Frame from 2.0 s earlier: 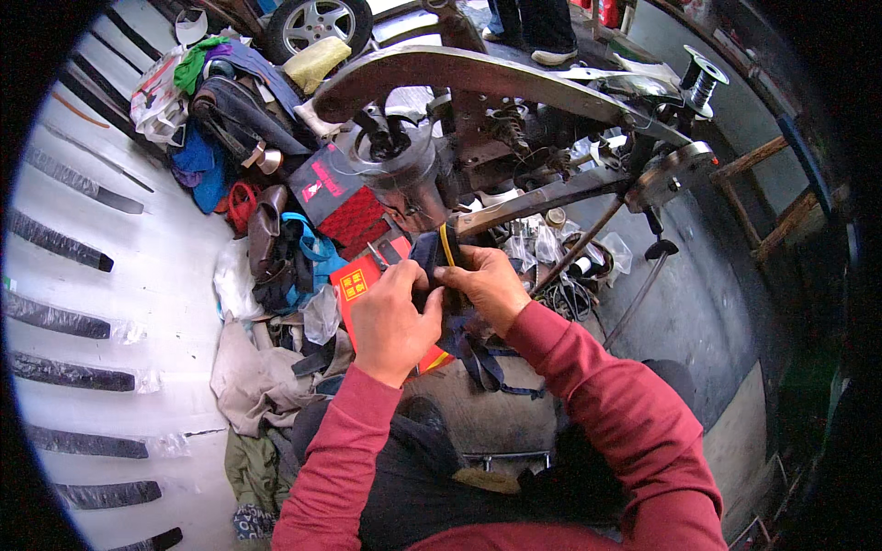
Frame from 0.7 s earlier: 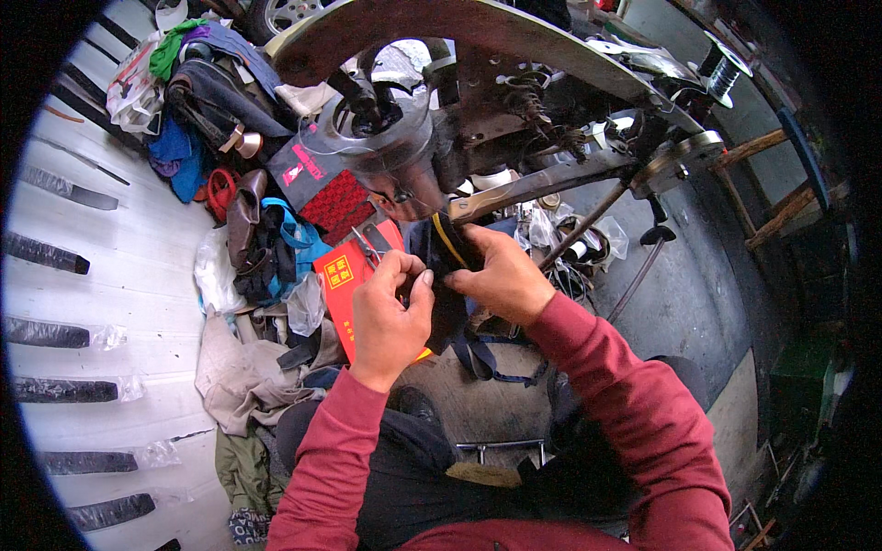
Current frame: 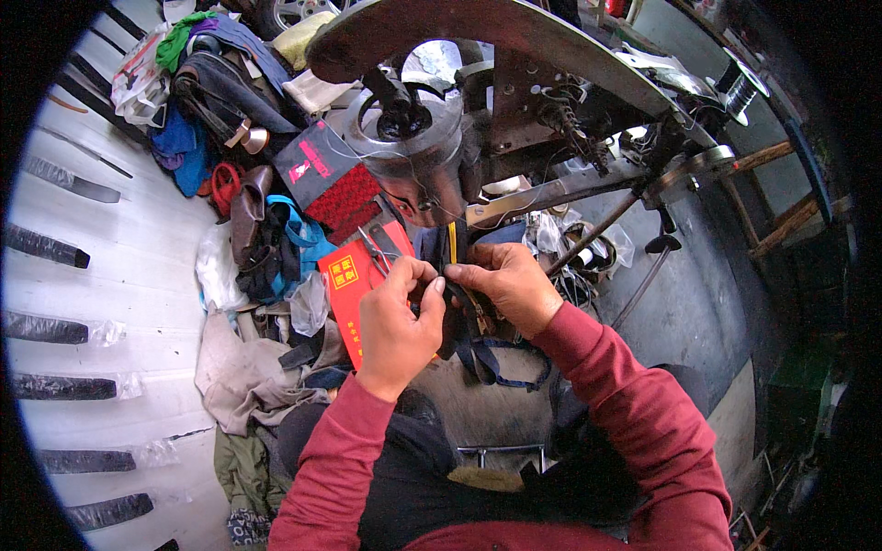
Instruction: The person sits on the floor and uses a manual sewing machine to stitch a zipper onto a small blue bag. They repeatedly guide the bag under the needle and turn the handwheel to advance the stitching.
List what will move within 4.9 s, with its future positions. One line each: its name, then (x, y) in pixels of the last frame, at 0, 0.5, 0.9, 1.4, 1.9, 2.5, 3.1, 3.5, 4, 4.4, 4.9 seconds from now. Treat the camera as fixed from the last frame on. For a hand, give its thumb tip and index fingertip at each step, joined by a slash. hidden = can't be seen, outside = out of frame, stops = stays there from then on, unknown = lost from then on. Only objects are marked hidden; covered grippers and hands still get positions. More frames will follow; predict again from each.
small blue bag with yellow zipper: (444, 262) (443, 261) (442, 261) (439, 265) (436, 272) (415, 294) (418, 287) (409, 286) (405, 288) (409, 290) (412, 289)
left hand: (436, 282)/(433, 282) (439, 284)/(435, 282) (441, 285)/(437, 282) (427, 295)/(434, 282) (429, 302)/(437, 288) (439, 308)/(480, 292) (428, 282)/(460, 278) (441, 286)/(451, 288) (441, 286)/(451, 287) (454, 293)/(463, 286) (442, 289)/(456, 280)
right hand: (449, 269)/(445, 266) (459, 273)/(468, 263) (463, 283)/(466, 270) (447, 292)/(454, 284) (450, 286)/(453, 284) (454, 285)/(455, 294) (457, 291)/(455, 294) (457, 291)/(454, 296) (454, 295)/(448, 294) (501, 259)/(508, 238) (498, 235)/(503, 210)

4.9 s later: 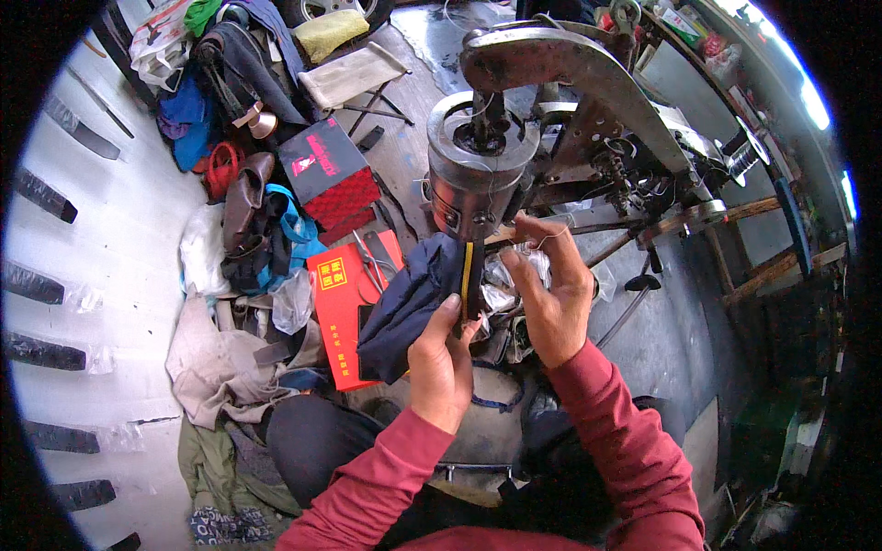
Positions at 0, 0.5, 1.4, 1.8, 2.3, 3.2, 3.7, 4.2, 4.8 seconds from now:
right hand: (511, 257)/(518, 234) (457, 325)/(464, 316) (501, 230)/(507, 220) (599, 266)/(601, 248) (647, 258)/(649, 246) (653, 258)/(650, 243) (680, 245)/(675, 235) (702, 238)/(703, 230) (654, 260)/(653, 249)

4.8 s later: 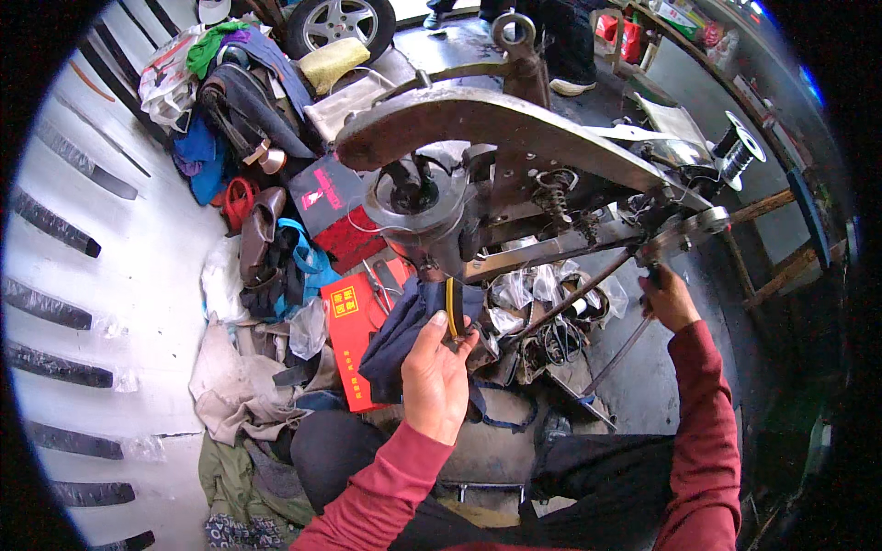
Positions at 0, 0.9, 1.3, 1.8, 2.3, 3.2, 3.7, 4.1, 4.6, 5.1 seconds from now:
left hand: (437, 319)/(444, 315) (437, 313)/(444, 314) (437, 309)/(444, 306) (435, 307)/(447, 304) (438, 304)/(444, 300) (438, 298)/(445, 290) (436, 292)/(445, 286) stops
right hand: (661, 274)/(660, 262) (654, 276)/(652, 270) (652, 280)/(649, 276) (659, 273)/(654, 269) (676, 262)/(670, 252) (646, 280)/(646, 268) (645, 273)/(644, 268) (690, 253)/(695, 244) (670, 254)/(667, 252) (641, 278)/(641, 267)

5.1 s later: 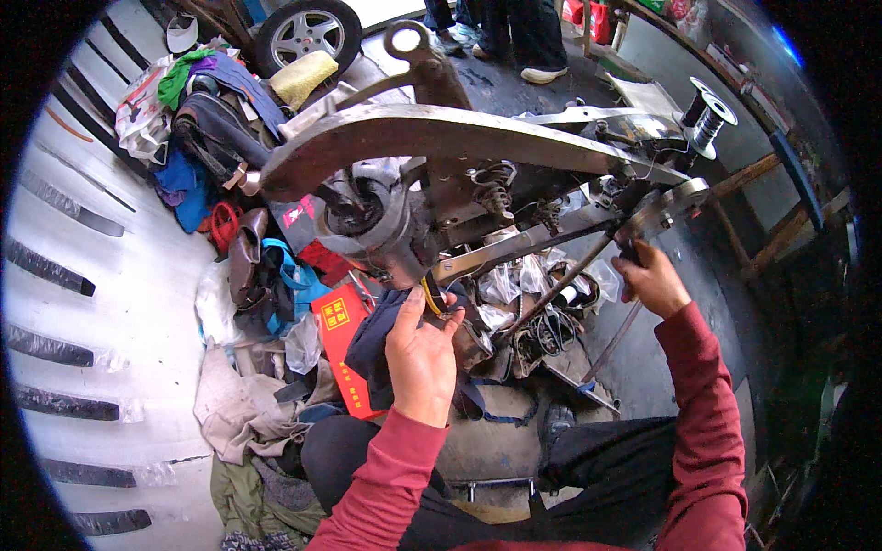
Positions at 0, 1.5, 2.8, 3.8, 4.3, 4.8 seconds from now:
small blue bag with yellow zipper: (380, 336) (379, 345) (412, 326) (422, 325) stops
left hand: (412, 295)/(424, 285) (406, 288)/(435, 276) (418, 320)/(396, 308) (411, 321)/(401, 314) (412, 323)/(405, 317) (409, 321)/(400, 309)
right hand: (626, 260)/(625, 249) (457, 283)/(456, 272) (419, 290)/(417, 300) (438, 299)/(431, 307) (429, 301)/(427, 306) (430, 304)/(432, 308)

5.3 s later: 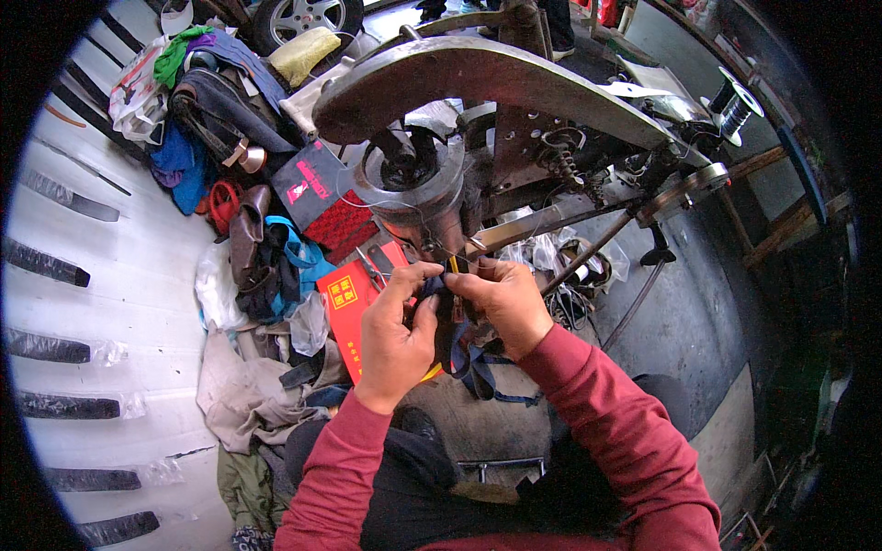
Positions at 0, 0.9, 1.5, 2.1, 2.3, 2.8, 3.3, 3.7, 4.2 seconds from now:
small blue bag with yellow zipper: (446, 306) (443, 304) (447, 302) (451, 309) (452, 313) (452, 315) (451, 325) stops
left hand: (430, 298)/(436, 270) (429, 298)/(432, 268) (441, 290)/(432, 275) (444, 279)/(448, 275) (444, 277)/(443, 278) (442, 279)/(437, 282) (446, 275)/(441, 283) stops
right hand: (450, 277)/(450, 280) (449, 276)/(448, 285) (452, 275)/(446, 280) (460, 278)/(454, 282) (461, 282)/(462, 278) (459, 282)/(461, 292) (465, 287)/(462, 276) (475, 303)/(467, 277) (504, 263)/(515, 223)

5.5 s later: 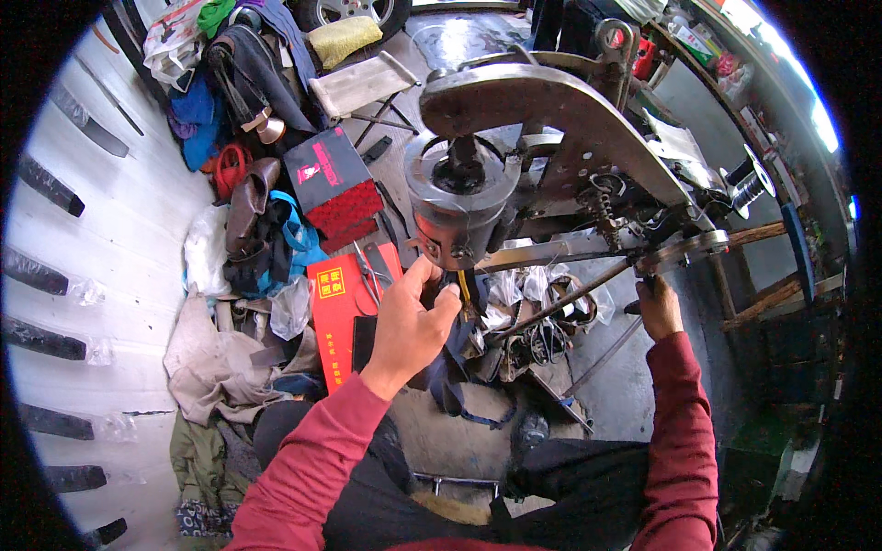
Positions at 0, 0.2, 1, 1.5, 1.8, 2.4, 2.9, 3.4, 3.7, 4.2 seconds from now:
left hand: (454, 285)/(445, 290) (451, 289)/(447, 291) (448, 289)/(444, 277) (443, 286)/(438, 275) (444, 287)/(434, 271) (442, 285)/(435, 278) (442, 280)/(435, 275) (438, 276)/(435, 268) (435, 274)/(432, 266) (438, 273)/(439, 258)
right hand: (637, 283)/(643, 264) (663, 274)/(665, 256) (701, 265)/(705, 259) (707, 263)/(710, 256) (649, 283)/(645, 274) (653, 281)/(652, 268) (636, 291)/(638, 281) (642, 286)/(646, 273) (713, 259)/(716, 250) (669, 272)/(667, 263)

